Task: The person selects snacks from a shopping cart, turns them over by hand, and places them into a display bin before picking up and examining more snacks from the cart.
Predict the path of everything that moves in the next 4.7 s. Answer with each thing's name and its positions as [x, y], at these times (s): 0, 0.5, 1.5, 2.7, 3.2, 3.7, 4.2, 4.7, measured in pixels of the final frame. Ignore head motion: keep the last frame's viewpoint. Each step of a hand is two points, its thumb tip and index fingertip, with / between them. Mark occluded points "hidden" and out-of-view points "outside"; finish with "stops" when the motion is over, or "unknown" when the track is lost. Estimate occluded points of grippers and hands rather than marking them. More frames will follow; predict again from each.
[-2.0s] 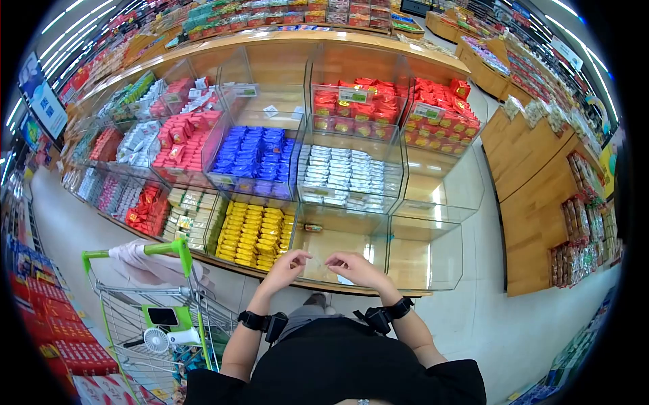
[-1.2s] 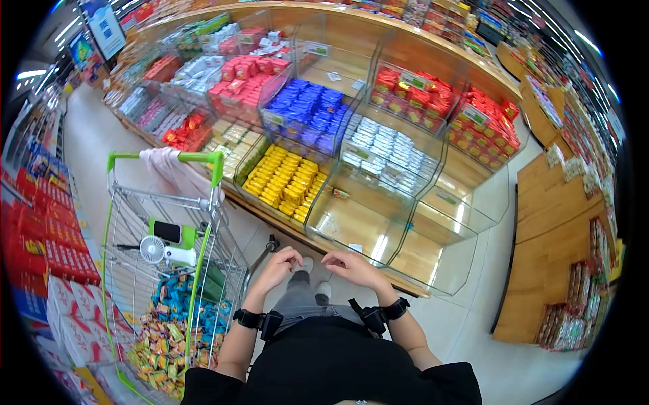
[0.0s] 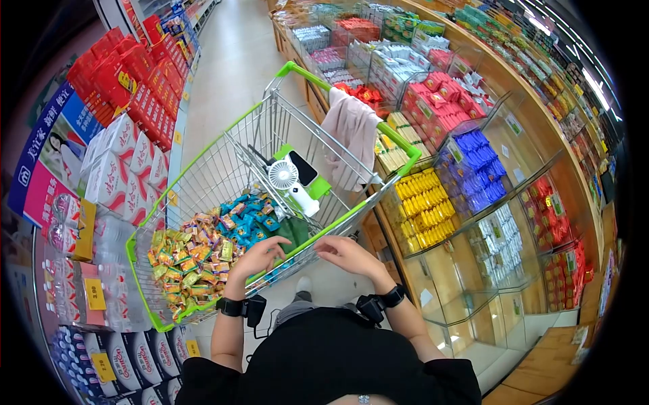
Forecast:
left hand: [277, 249]/[291, 241] [249, 244]/[256, 239] [245, 222]/[253, 221] [281, 223]/[280, 217] [292, 225]/[290, 219] [294, 226]/[293, 222] [292, 231]/[291, 232] [255, 215]/[257, 215]
right hand: [321, 252]/[319, 246] [273, 243]/[271, 238] [258, 211]/[257, 211] [272, 225]/[275, 221] [273, 230]/[274, 224] [268, 232]/[271, 226] [271, 233]/[275, 226] [273, 233]/[279, 229]

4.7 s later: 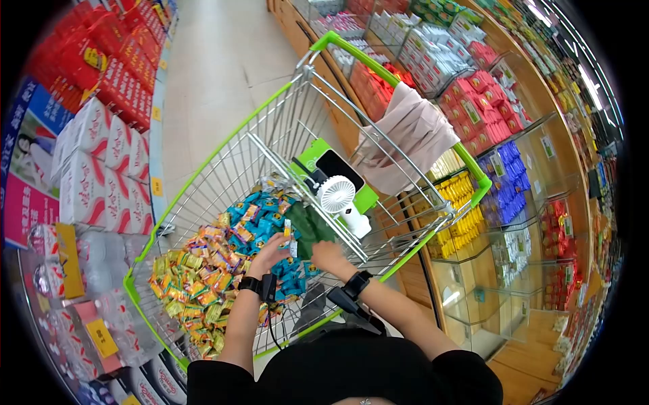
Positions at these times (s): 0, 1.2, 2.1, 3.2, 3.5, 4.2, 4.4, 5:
white and yellow snack packet: [287, 231] [283, 311] [313, 323] [302, 309] [292, 248] [334, 173] [339, 171] [341, 170]
white and yellow snack packet: [292, 248] [323, 304] [379, 290] [402, 331] [390, 330] hidden hidden hidden
left hand: [288, 235]/[289, 233] [290, 336]/[300, 294] [329, 345]/[327, 305] [306, 331]/[323, 287] [302, 261]/[310, 238] [356, 188]/[341, 177] [361, 184]/[343, 174] [358, 183]/[343, 175]
right hand: [314, 255]/[318, 249] [337, 291]/[331, 278] [386, 305]/[398, 257] [417, 333]/[416, 316] [405, 330]/[397, 325] [363, 344]/[365, 328] [367, 337]/[369, 327] [368, 340]/[372, 329]

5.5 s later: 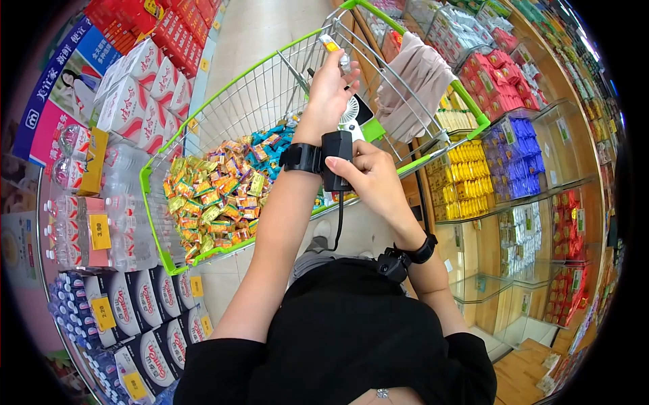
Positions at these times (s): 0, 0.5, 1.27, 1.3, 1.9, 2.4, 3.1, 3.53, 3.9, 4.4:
white and yellow snack packet: [334, 50] [339, 41] [317, 15] [317, 14] [316, 81] [294, 157] [327, 163] [341, 171] [343, 167] [339, 165]
white and yellow snack packet: hidden hidden hidden hidden [401, 165] [393, 173] [397, 169] [423, 157] [426, 157] [413, 159]
left hand: [340, 47]/[344, 54] [342, 35]/[352, 45] [328, 16]/[327, 23] [327, 15]/[324, 21] [316, 88]/[323, 72] [300, 183]/[304, 137] [338, 193]/[337, 149] [327, 187]/[336, 151] [330, 187]/[339, 148] [332, 182]/[338, 142]
right hand: [328, 162]/[348, 176] [337, 152]/[365, 171] [326, 187]/[357, 188] [326, 189]/[356, 188] [393, 182]/[408, 157] [386, 199]/[425, 150] [390, 190]/[427, 149] [414, 175]/[447, 142] [419, 174]/[447, 144] [411, 179]/[430, 147]

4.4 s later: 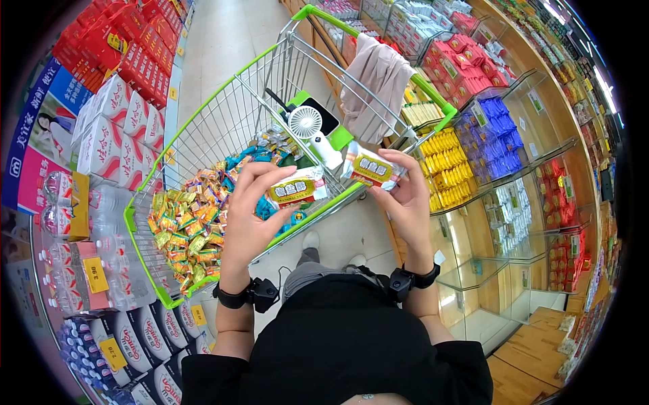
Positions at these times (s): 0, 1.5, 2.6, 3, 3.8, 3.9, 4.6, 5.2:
white and yellow snack packet: [296, 188] [353, 220] [483, 283] [495, 293] [528, 251] [530, 246] [560, 232] [538, 227]
white and yellow snack packet: [372, 168] [355, 205] [488, 275] [500, 288] [531, 248] [534, 243] [563, 230] [541, 226]
left hand: [294, 205]/[291, 167] [343, 231]/[340, 191] [471, 284]/[488, 267] [488, 294]/[503, 281] [524, 249]/[535, 241] [527, 243]/[536, 236] [556, 227]/[567, 225] [536, 225]/[543, 221]
right hand: [373, 188]/[388, 153] [361, 234]/[375, 189] [485, 290]/[496, 272] [493, 302]/[504, 287] [525, 260]/[534, 251] [529, 254]/[538, 245] [557, 240]/[566, 234] [538, 232]/[543, 229]

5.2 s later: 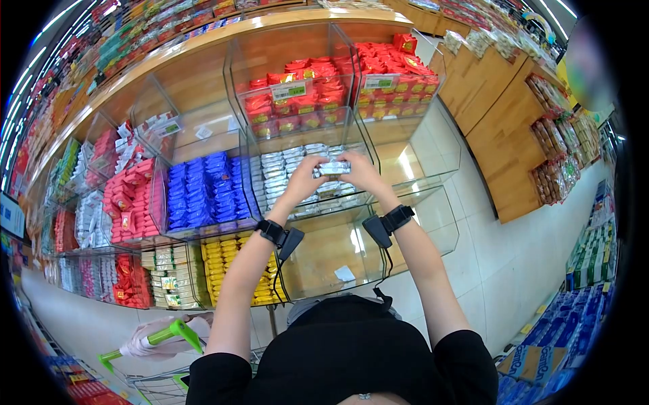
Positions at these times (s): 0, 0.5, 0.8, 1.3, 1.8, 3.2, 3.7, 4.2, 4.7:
white and yellow snack packet: [333, 171] [335, 188] [332, 190] [328, 190] [328, 192] hidden hidden hidden hidden
white and yellow snack packet: [333, 165] [335, 182] [332, 184] [328, 184] [328, 186] hidden hidden hidden hidden
left hand: [328, 177]/[326, 159] [325, 189]/[329, 182] [322, 187]/[326, 180] [323, 187]/[325, 181] [324, 186]/[326, 183] [292, 192]/[298, 187] [271, 233]/[276, 229] [294, 281]/[298, 274] [295, 356]/[297, 349]
right hand: [340, 172]/[338, 157] [346, 187]/[342, 179] [345, 187]/[340, 181] [338, 191]/[337, 184] [335, 197]/[333, 184] [332, 193]/[329, 194] [327, 174]/[321, 171] [309, 265]/[303, 262] [304, 348]/[299, 347]

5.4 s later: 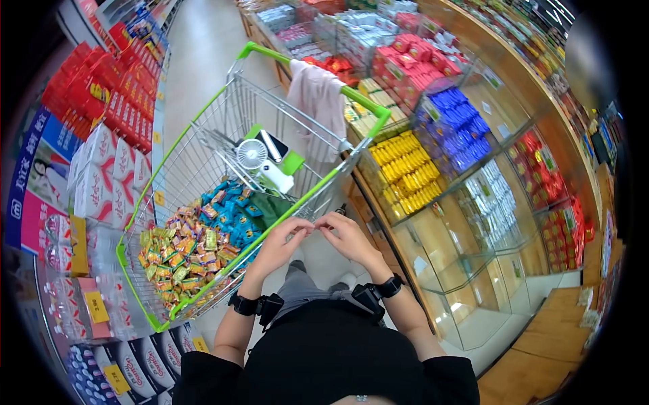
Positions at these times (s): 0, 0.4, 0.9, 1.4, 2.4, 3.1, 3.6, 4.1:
small silvery white snack packet: hidden hidden hidden hidden [237, 176] [242, 186] [239, 200] [212, 199]
left hand: [304, 229]/[312, 225] [245, 216]/[249, 214] [221, 200]/[226, 198] [225, 191]/[230, 188] [245, 182]/[245, 176] [242, 185]/[247, 189] [237, 206]/[241, 210] [203, 189]/[210, 186]
right hand: [324, 227]/[319, 222] [261, 216]/[258, 213] [235, 211]/[232, 209] [231, 207]/[229, 205] [237, 199]/[236, 196] [241, 205]/[239, 201] [255, 226]/[250, 222] [224, 220]/[210, 206]

